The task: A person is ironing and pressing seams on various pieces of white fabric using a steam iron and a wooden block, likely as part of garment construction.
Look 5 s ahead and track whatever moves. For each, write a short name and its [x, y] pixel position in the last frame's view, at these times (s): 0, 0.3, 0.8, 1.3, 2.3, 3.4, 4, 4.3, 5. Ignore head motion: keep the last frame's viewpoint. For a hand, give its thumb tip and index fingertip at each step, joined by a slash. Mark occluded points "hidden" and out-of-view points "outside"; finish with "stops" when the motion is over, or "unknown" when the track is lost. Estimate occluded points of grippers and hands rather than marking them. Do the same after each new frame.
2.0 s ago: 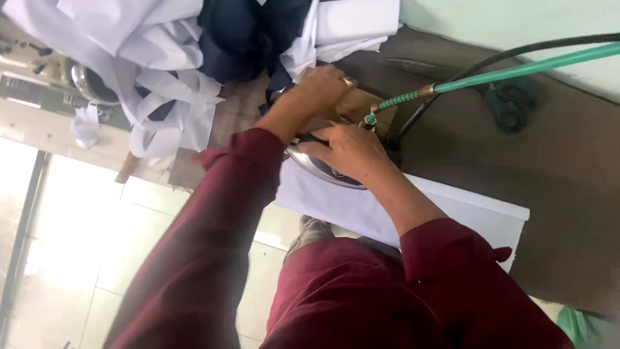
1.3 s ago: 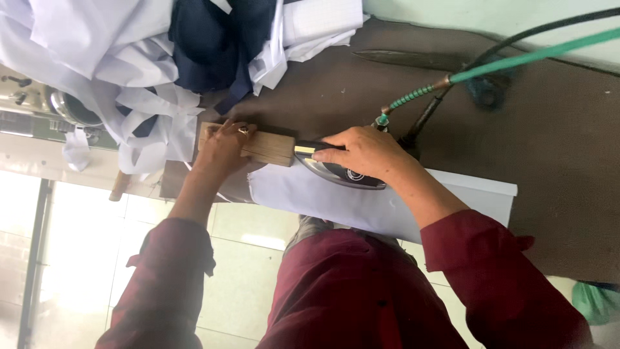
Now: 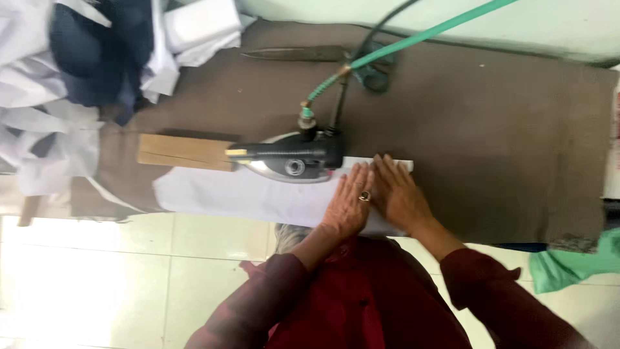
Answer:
steam iron: [291, 159] [291, 159] [289, 158] [338, 170] [406, 176] [487, 192] [497, 100] [510, 128] [508, 130]
wooden block: [186, 152] [186, 152] [186, 152] [186, 152] [295, 162] [374, 162] [397, 166] [397, 165] [196, 126]
left hand: [365, 200]/[374, 172] [390, 194]/[374, 165] [401, 208]/[395, 182] [403, 223]/[405, 217] [290, 178]/[295, 154] [361, 181]/[367, 156] [382, 187]/[388, 162] [385, 182]/[397, 147] [195, 137]/[181, 122]
right hand: [371, 196]/[371, 170] [393, 193]/[391, 167] [265, 166]/[252, 139] [302, 163]/[300, 148] [380, 173]/[375, 157] [471, 169]/[466, 155] [502, 103]/[521, 93] [511, 146]/[527, 148] [400, 159]/[401, 153]

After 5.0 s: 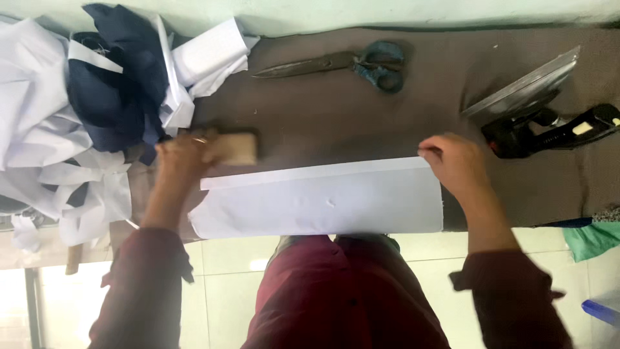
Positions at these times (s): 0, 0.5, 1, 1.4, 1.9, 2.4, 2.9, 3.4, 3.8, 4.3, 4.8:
steam iron: [538, 111] [538, 111] [538, 111] [538, 111] [519, 98] [332, 180] [214, 184] [256, 200] [305, 214] [364, 180] [436, 190]
wooden block: [213, 149] [178, 123] stops
white shirt front panel with folded edge: [320, 199] [319, 198] [320, 165] [316, 163] stops
left hand: [213, 160]/[197, 146] [244, 184]/[235, 174] [290, 149]/[288, 148] [322, 235]/[311, 235] [327, 181]/[306, 155] [276, 188]/[245, 168] [221, 206]/[204, 187] [219, 175]/[218, 153] [260, 176]/[240, 153] [284, 171]/[264, 149] [281, 172]/[259, 149]
right hand: [423, 152]/[422, 146] [421, 164]/[419, 160] [453, 141]/[461, 144] [376, 191]/[392, 159] [516, 121]/[529, 124] [312, 159]/[342, 160] [177, 171]/[213, 167] [238, 205]/[272, 198] [288, 227]/[315, 218] [359, 164]/[378, 172] [455, 157]/[461, 174]

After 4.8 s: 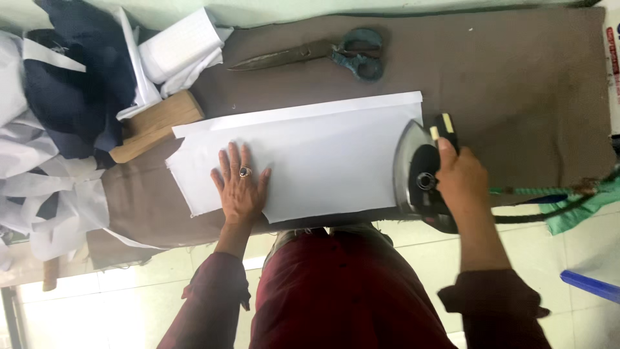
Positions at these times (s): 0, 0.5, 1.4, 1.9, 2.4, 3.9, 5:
steam iron: [426, 176] [361, 174] [304, 193] [379, 188] [404, 175] [463, 169] [516, 93]
wooden block: [157, 125] [171, 114] [251, 150] [264, 183] [327, 198] [407, 160] [426, 153]
left hand: [269, 169]/[244, 146] [177, 125]/[163, 100] [265, 169]/[247, 128] [272, 200]/[272, 163] [332, 218]/[344, 188] [411, 148]/[392, 122] [440, 147]/[410, 113]
right hand: [442, 141]/[448, 159] [332, 169]/[351, 164] [272, 212]/[300, 201] [349, 199]/[374, 196] [393, 156]/[406, 161] [451, 149]/[458, 159] [496, 124]/[506, 120]

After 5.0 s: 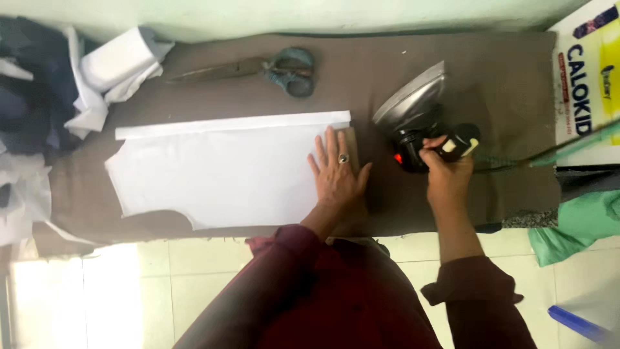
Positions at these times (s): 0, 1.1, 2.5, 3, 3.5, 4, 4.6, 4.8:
steam iron: [424, 121] hidden hidden hidden hidden [440, 125] stops
wooden block: [347, 174] [209, 95] stops
white shirt front panel with folded edge: [231, 172] [268, 163] [248, 191] outside outside stops
small white fabric sleeve piece: [89, 111] [89, 111] [89, 111] [89, 111] [105, 108] [217, 157] [267, 203] [276, 202]
left hand: [370, 168]/[342, 133] [228, 133]/[236, 120] [146, 199]/[151, 202] outside [63, 173]/[75, 177] [198, 176]/[200, 176] [287, 169]/[287, 165] [232, 163]/[236, 159]
right hand: [419, 150]/[427, 147] [338, 134]/[348, 128] [284, 172]/[290, 162] outside [131, 114]/[130, 109] [283, 149]/[288, 161] [308, 184]/[310, 171] [327, 181]/[326, 156]

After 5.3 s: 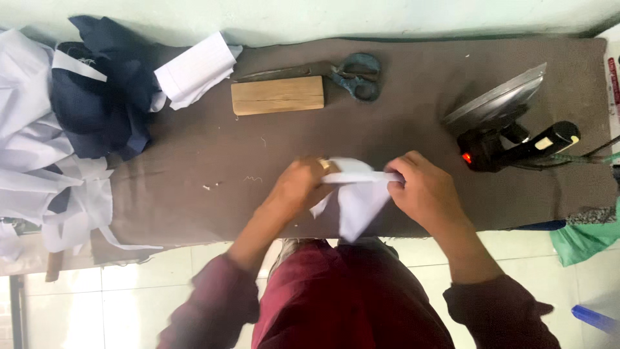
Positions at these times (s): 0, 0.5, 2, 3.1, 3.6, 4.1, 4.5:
steam iron: [509, 122] [509, 122] [314, 186] [291, 186] [311, 191] [347, 185] [361, 199]
wooden block: [277, 95] [277, 95] [277, 95] [280, 94] [244, 126] [247, 176] [266, 187]
small white fabric sleeve piece: [358, 197] [327, 205] [321, 164] stops
left hand: [339, 181]/[336, 180] [275, 180]/[267, 170] [275, 187]/[266, 177] [282, 117]/[280, 85] [249, 152]/[230, 127] [250, 190]/[256, 165] [264, 202]/[271, 185]
right hand: [395, 177]/[393, 171] [404, 178]/[398, 173] [288, 169]/[315, 167] [256, 187]/[285, 178] [273, 196]/[298, 185] [324, 196]/[353, 188] [340, 220]/[364, 210]

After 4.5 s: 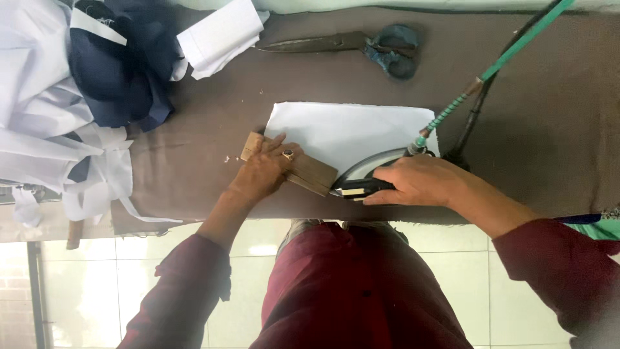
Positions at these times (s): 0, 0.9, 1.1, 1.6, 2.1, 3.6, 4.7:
steam iron: [389, 181] [423, 147] [440, 145] [402, 145] [360, 149] [455, 137] [294, 111]
wooden block: [289, 164] [345, 175] [370, 180] [287, 152] [262, 135] [388, 173] [306, 165]
left hand: [285, 180]/[293, 162] [339, 192]/[347, 168] [365, 196]/[373, 173] [279, 168]/[278, 149] [265, 159]/[247, 144] [380, 192]/[384, 168] [308, 170]/[304, 165]
right hand: [368, 201]/[391, 193] [412, 117]/[437, 128] [420, 116]/[445, 122] [373, 144]/[390, 136] [324, 155]/[349, 146] [425, 128]/[448, 125] [253, 96]/[285, 90]

